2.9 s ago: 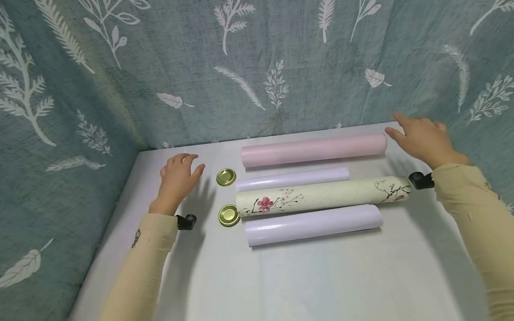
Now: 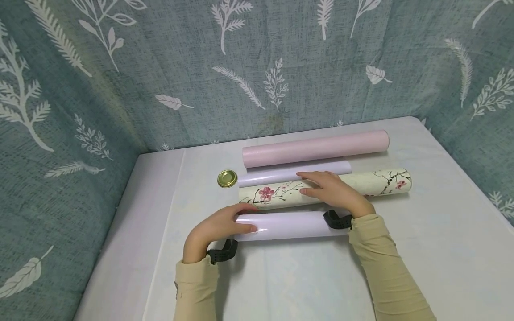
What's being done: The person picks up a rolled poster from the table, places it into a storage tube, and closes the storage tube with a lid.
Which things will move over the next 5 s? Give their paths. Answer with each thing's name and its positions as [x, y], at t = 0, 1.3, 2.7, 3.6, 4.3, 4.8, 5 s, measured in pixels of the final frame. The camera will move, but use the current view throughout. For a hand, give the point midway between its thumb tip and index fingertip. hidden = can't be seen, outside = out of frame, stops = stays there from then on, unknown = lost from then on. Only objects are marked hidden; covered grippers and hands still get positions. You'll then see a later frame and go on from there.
rolled lavender poster: [300, 225] [233, 215] [214, 214] [198, 210] [187, 209] [182, 207] [182, 207]
cream floral storage tube: [326, 190] [326, 190] [332, 184] [338, 181] stops
left hand: [251, 218] [179, 203] [157, 197] [142, 205] [129, 211] stops

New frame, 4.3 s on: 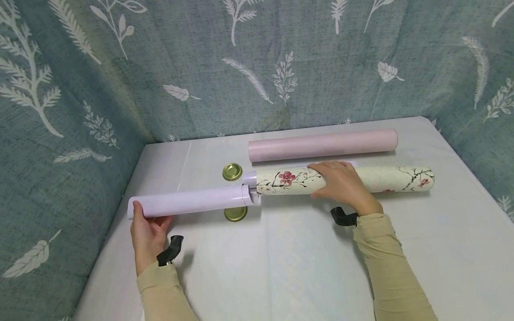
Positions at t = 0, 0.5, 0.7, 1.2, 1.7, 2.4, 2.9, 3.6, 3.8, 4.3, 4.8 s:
rolled lavender poster: [193, 202] [187, 199] [188, 199] [190, 199] [188, 197] [189, 195] [192, 195] [200, 193] [200, 194] [207, 194] [207, 194]
cream floral storage tube: [345, 179] [346, 180] [343, 181] [338, 183] [338, 183] [338, 183] [338, 183] [337, 186] [337, 187] [342, 188] [342, 188]
left hand: [135, 201] [131, 203] [132, 203] [134, 200] [143, 194] [163, 193] [165, 192] [171, 188] [163, 188] [172, 189] [153, 189]
right hand: [302, 181] [303, 182] [300, 183] [296, 185] [296, 186] [296, 186] [296, 187] [294, 190] stops

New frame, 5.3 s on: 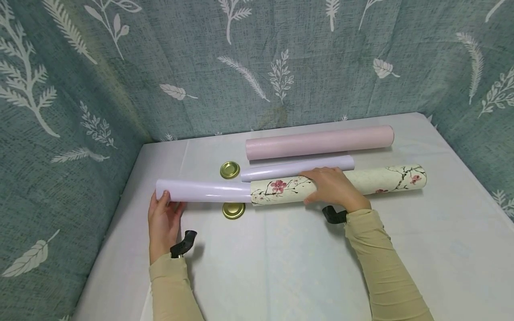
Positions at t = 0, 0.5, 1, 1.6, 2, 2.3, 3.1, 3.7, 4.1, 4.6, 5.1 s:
rolled lavender poster: [210, 192] [214, 192] [216, 193] [218, 193] [220, 193] [222, 193] [226, 194] [230, 194] [233, 194] [237, 194] [239, 194]
left hand: [161, 188] [167, 187] [170, 187] [177, 188] [182, 187] [186, 186] [196, 187] [207, 189] [212, 189] [220, 189] [224, 190]

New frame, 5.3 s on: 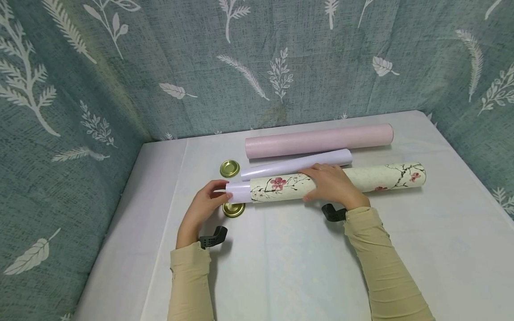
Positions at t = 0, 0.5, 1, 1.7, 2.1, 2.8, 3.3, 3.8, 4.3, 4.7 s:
gold metal lid: [234, 210] [234, 210] [234, 210] [234, 210] [234, 210] [234, 210] [234, 210] [240, 208] [236, 202] [231, 198]
left hand: [225, 188] [228, 189] [233, 190] [243, 189] [247, 189] [247, 190] [247, 200] [243, 206] [239, 202] [235, 195]

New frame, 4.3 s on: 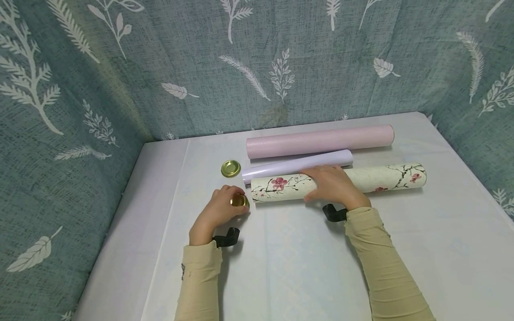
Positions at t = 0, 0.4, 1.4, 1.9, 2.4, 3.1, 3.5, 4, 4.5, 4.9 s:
cream floral storage tube: [339, 183] [339, 183] [340, 183] [337, 182] [334, 182] [333, 182] [333, 181] [333, 182] [332, 188] [333, 191]
gold metal lid: [238, 201] [233, 197] [238, 195] [238, 194] [244, 192] [245, 191] [245, 189] [245, 191] [242, 196] [242, 199]
left hand: [240, 202] [236, 195] [228, 203] [233, 189] [238, 189] [240, 188] [240, 187] [241, 189] [239, 193] [239, 196]
right hand: [295, 185] [295, 185] [296, 186] [295, 185] [293, 185] [292, 186] [291, 185] [292, 186] [289, 192] [287, 195]

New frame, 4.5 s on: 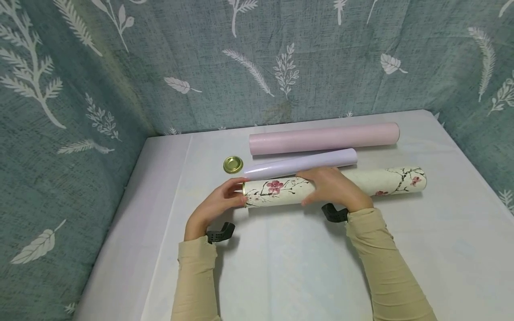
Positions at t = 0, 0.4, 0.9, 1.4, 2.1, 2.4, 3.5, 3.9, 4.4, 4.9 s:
rolled lavender poster: [300, 164] [300, 164] [300, 164] [300, 164] [300, 164] [300, 164] [296, 174] [295, 172] [288, 169] [275, 169]
pink storage tube: [324, 139] [324, 139] [324, 139] [324, 139] [324, 139] [324, 139] [327, 147] [324, 146] [332, 140] [337, 145]
left hand: [241, 190] [242, 192] [242, 193] [238, 186] [239, 173] [240, 173] [239, 180] [239, 178] [228, 172] [213, 169]
right hand: [291, 190] [290, 193] [290, 193] [292, 174] [284, 145] [284, 139] [289, 152] [287, 149] [294, 140] [305, 146]

